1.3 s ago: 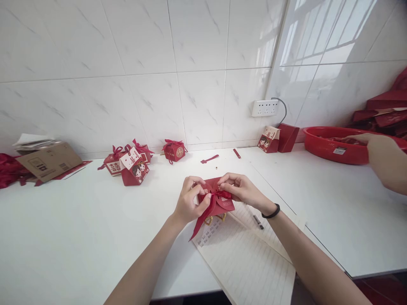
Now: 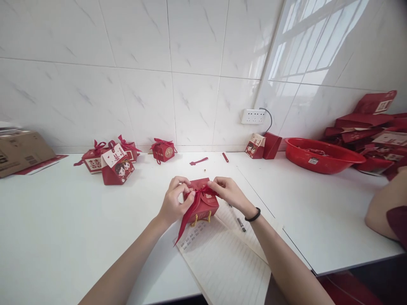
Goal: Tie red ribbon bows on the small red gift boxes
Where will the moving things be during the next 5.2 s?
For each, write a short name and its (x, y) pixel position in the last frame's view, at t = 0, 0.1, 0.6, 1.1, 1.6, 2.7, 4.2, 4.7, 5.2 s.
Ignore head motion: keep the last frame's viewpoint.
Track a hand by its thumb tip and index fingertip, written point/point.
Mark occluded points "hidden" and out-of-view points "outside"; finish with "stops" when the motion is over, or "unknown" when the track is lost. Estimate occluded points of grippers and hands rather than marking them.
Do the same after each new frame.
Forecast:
red gift box with gold handles: (202, 203) (203, 203) (201, 203) (200, 203) (199, 204) (198, 209) (184, 223) (184, 223) (187, 218)
red satin ribbon: (196, 197) (197, 196) (195, 198) (194, 193) (194, 193) (194, 197) (180, 166) (184, 208) (190, 213)
left hand: (191, 191)/(187, 199) (191, 192)/(187, 199) (190, 193)/(186, 200) (190, 185)/(189, 189) (187, 185)/(186, 190) (191, 188)/(191, 188) (168, 134)/(181, 134) (150, 155)/(151, 168) (184, 197)/(184, 201)
right hand: (207, 181)/(217, 192) (206, 182)/(216, 192) (206, 186)/(213, 193) (206, 181)/(213, 192) (207, 181)/(216, 192) (209, 189)/(216, 199) (211, 129)/(184, 140) (191, 185)/(193, 193) (193, 197)/(193, 201)

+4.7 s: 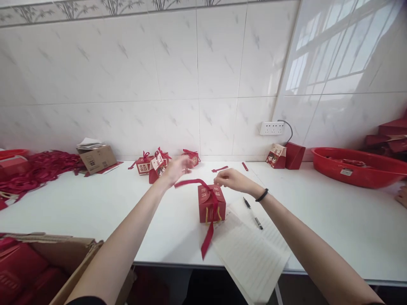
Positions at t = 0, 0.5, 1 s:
red satin ribbon: (211, 197) (214, 205) (214, 203)
left hand: (189, 158)/(189, 167) (209, 192)/(209, 195) (207, 189)/(207, 192)
right hand: (216, 180)/(217, 187) (216, 193)/(217, 196) (215, 191)/(215, 193)

